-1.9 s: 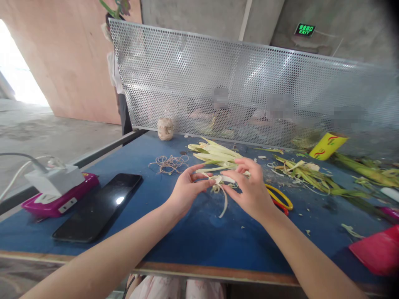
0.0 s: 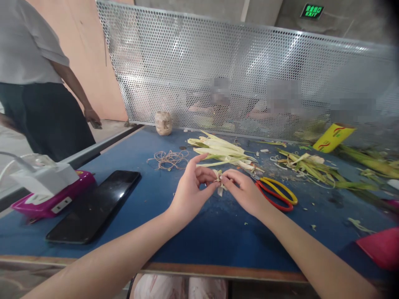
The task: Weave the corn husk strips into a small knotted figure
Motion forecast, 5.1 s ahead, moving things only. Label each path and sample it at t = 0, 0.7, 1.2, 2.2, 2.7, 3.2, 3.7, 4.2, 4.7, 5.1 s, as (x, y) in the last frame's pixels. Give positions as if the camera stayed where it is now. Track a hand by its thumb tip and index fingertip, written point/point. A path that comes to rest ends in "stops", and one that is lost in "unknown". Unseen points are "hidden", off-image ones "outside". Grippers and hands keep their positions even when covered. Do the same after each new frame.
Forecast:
knotted corn husk strips: (220, 184) (220, 182) (220, 185) (221, 186) (222, 190) (221, 189) (221, 188) (221, 187) (220, 190) (222, 194)
left hand: (221, 184)/(209, 158) (221, 186)/(209, 161) (223, 189)/(210, 161) (225, 195)/(211, 164) (228, 197)/(213, 168) (227, 199)/(214, 166) (225, 186)/(205, 162) (222, 183)/(202, 162) (224, 194)/(210, 164) (228, 197)/(212, 166)
right hand: (221, 178)/(222, 188) (223, 179)/(224, 185) (221, 182)/(227, 191) (226, 190)/(217, 177) (228, 190)/(221, 188) (225, 191)/(215, 181) (231, 171)/(231, 166) (226, 192)/(226, 194) (223, 188)/(224, 191) (221, 190)/(223, 190)

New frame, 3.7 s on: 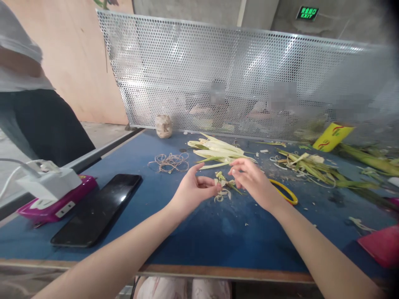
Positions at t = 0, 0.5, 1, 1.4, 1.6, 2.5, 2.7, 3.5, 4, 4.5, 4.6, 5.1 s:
knotted corn husk strips: (221, 189) (221, 188) (220, 192) (222, 195) (224, 197) (225, 194) (224, 190) (222, 190) (220, 188) (218, 187) (218, 187) (217, 184)
left hand: (224, 188)/(205, 164) (221, 185)/(202, 164) (223, 195)/(209, 166) (228, 198)/(212, 168) (226, 197)/(213, 165) (228, 196)/(210, 164) (226, 191)/(209, 166) (224, 191)/(211, 168) (221, 189)/(208, 166) (218, 188)/(207, 165) (218, 187)/(207, 165) (218, 184)/(206, 163)
right hand: (231, 172)/(230, 168) (226, 193)/(226, 195) (223, 189)/(224, 193) (221, 191)/(223, 191) (219, 190)/(229, 190) (233, 173)/(231, 181) (228, 184)/(227, 194) (230, 192)/(236, 199) (222, 195)/(222, 193) (224, 189)/(222, 192) (224, 189)/(222, 194) (224, 186)/(224, 189)

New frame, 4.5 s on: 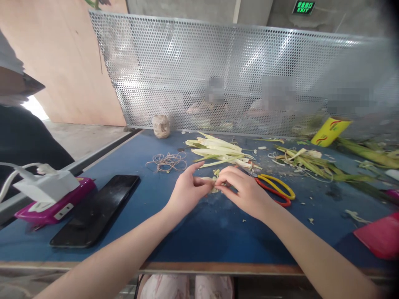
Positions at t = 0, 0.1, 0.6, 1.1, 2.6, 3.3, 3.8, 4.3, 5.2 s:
knotted corn husk strips: (214, 185) (214, 184) (214, 182) (213, 176) (213, 180) (217, 178) (219, 178) (218, 180) (218, 185)
left hand: (215, 186)/(204, 164) (214, 185)/(204, 163) (214, 182)/(203, 162) (212, 176)/(200, 156) (211, 169)/(206, 159) (216, 173)/(209, 161) (217, 177)/(208, 162) (220, 179)/(208, 161) (220, 184)/(211, 168)
right hand: (220, 187)/(219, 190) (220, 186)/(218, 191) (221, 184)/(220, 186) (217, 194)/(220, 201) (213, 192)/(216, 197) (220, 175)/(222, 187) (227, 174)/(227, 186) (223, 182)/(220, 184) (230, 175)/(227, 181)

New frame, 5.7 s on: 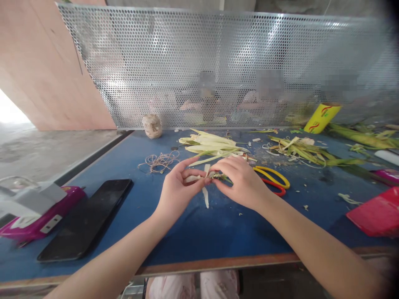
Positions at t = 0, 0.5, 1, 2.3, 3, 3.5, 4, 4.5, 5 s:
left hand: (213, 179)/(199, 160) (206, 175)/(193, 156) (209, 180)/(202, 157) (216, 185)/(185, 150) (220, 194)/(202, 160) (209, 177)/(194, 157) (207, 172)/(187, 151) (204, 171)/(183, 146) (210, 172)/(191, 154)
right hand: (215, 178)/(212, 175) (217, 178)/(219, 184) (209, 186)/(204, 174) (211, 175)/(209, 175) (211, 178)/(213, 180) (211, 179)/(216, 183) (208, 180)/(209, 192) (204, 191)/(210, 199) (210, 174)/(210, 182)

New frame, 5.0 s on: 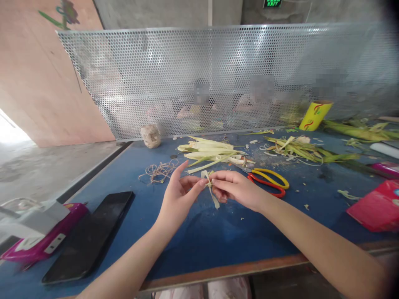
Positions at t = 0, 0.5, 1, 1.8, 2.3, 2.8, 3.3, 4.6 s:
knotted corn husk strips: (209, 184) (209, 186) (207, 191) (211, 184) (209, 186) (208, 188) (205, 184) (214, 189)
left hand: (208, 180)/(190, 163) (203, 179)/(190, 171) (207, 182)/(189, 162) (212, 188)/(195, 165) (213, 191)/(194, 163) (212, 189)/(189, 158) (210, 187)/(189, 157) (216, 194)/(200, 165)
right hand: (209, 181)/(209, 189) (207, 189)/(212, 195) (205, 191)/(212, 203) (211, 186)/(214, 189) (212, 183)/(207, 182) (212, 182)/(213, 176) (217, 175)/(210, 173) (218, 177)/(211, 172)

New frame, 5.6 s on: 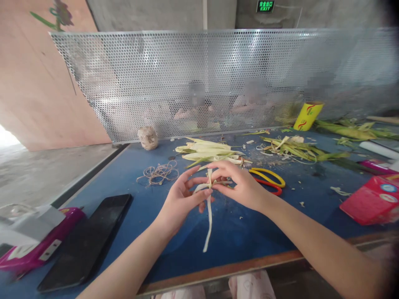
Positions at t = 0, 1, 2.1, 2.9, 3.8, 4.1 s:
knotted corn husk strips: (210, 186) (209, 182) (208, 185) (202, 182) (205, 182) (205, 182)
left hand: (213, 190)/(201, 167) (209, 183)/(198, 167) (206, 184)/(198, 167) (204, 184)/(194, 169) stops
right hand: (214, 188)/(206, 170) (214, 177)/(211, 156) (220, 181)/(208, 178) (209, 195)/(204, 200) (207, 181)/(213, 180) (207, 183)/(214, 181)

